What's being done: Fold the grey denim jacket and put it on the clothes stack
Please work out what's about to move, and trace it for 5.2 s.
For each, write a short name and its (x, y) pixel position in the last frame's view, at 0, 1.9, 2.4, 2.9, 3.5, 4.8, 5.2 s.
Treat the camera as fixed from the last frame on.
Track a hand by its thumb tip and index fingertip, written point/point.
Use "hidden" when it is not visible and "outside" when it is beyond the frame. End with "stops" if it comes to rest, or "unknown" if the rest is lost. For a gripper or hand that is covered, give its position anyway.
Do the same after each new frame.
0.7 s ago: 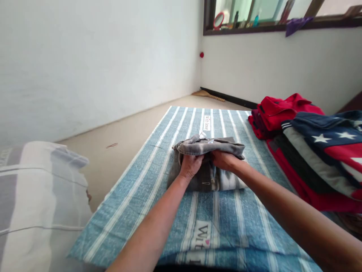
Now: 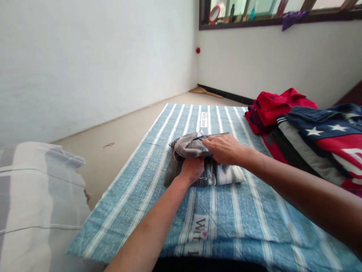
right hand: (215, 152)/(208, 146) (210, 168)/(206, 171) (225, 147)/(228, 144) (225, 156)/(229, 155) (199, 168)/(198, 154) (208, 176)/(203, 166) (214, 174)/(206, 170)

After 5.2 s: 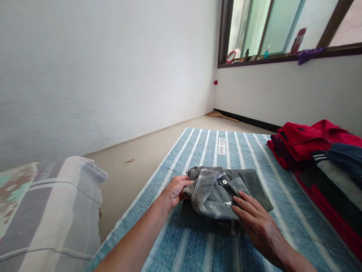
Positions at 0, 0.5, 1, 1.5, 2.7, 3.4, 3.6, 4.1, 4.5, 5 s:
left hand: (198, 183)/(196, 181) (193, 189)/(190, 184) (197, 171)/(193, 168) (195, 172)/(190, 165) (194, 169)/(191, 165) (195, 169)/(191, 165) (195, 171)/(191, 167) (195, 175)/(190, 168) (195, 175)/(190, 168) (194, 170)/(193, 162)
right hand: (241, 218)/(231, 210) (245, 223)/(233, 214) (239, 224)/(227, 213) (234, 222)/(224, 211) unknown

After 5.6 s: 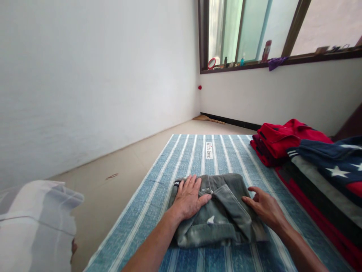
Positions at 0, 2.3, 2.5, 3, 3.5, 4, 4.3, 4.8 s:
grey denim jacket: (215, 209) (220, 220) (220, 220) (219, 224) (227, 245) (222, 239) stops
right hand: (241, 197)/(245, 191) (223, 174)/(222, 165) (274, 207)/(275, 203) (265, 218)/(265, 212) (264, 204)/(264, 215) (264, 213)/(265, 206) (261, 214)/(262, 209) (262, 212)/(264, 211)

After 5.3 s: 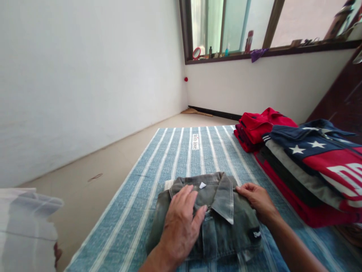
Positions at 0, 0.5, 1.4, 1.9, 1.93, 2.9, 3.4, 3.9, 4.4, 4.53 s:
grey denim jacket: (205, 218) (204, 216) (204, 214) (205, 209) (205, 209) (206, 208) (205, 213) (204, 213) (202, 216) (204, 217)
left hand: (201, 206)/(198, 194) (214, 210)/(213, 195) (210, 208)/(215, 193) (209, 207)/(214, 192) (209, 207)/(214, 192) (209, 209)/(215, 194) (208, 208)/(210, 187) (212, 208)/(215, 190) (215, 209)/(218, 196) (216, 210)/(218, 197)
right hand: (235, 187)/(242, 193) (234, 187)/(240, 191) (232, 186)/(231, 190) (227, 182)/(232, 187) (227, 180)/(232, 185) (230, 182)/(236, 187) (239, 177)/(241, 183) (219, 199)/(215, 198) (221, 198)/(217, 200) (221, 198)/(217, 200)

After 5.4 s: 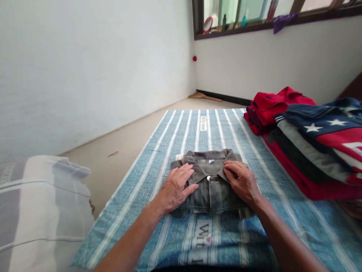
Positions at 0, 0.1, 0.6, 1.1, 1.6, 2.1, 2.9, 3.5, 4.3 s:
grey denim jacket: (209, 184) (210, 183) (209, 182) (209, 184) (209, 164) (209, 167) (207, 181) stops
left hand: (196, 186)/(196, 172) (196, 185)/(196, 172) (191, 187)/(190, 171) (175, 210)/(170, 176) (177, 177)/(165, 155) (178, 180)/(166, 159) (178, 174)/(170, 163) (180, 171)/(177, 173) (181, 171)/(176, 174)
right hand: (226, 170)/(222, 172) (226, 170)/(222, 172) (229, 171)/(225, 170) (248, 212)/(245, 180) (243, 181)/(246, 157) (242, 183)/(247, 159) (242, 171)/(244, 162) (237, 171)/(239, 166) (236, 169)/(238, 168)

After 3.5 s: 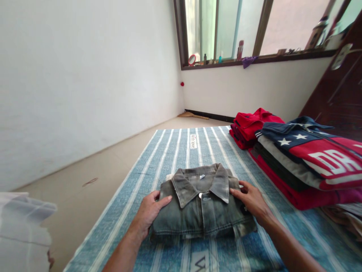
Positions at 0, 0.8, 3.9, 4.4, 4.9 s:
grey denim jacket: (201, 204) (202, 205) (202, 188) (253, 147) (327, 122)
right hand: (231, 189)/(233, 183) (230, 187)/(232, 186) (230, 176)/(228, 178) (307, 115)/(296, 117) outside/(361, 108)

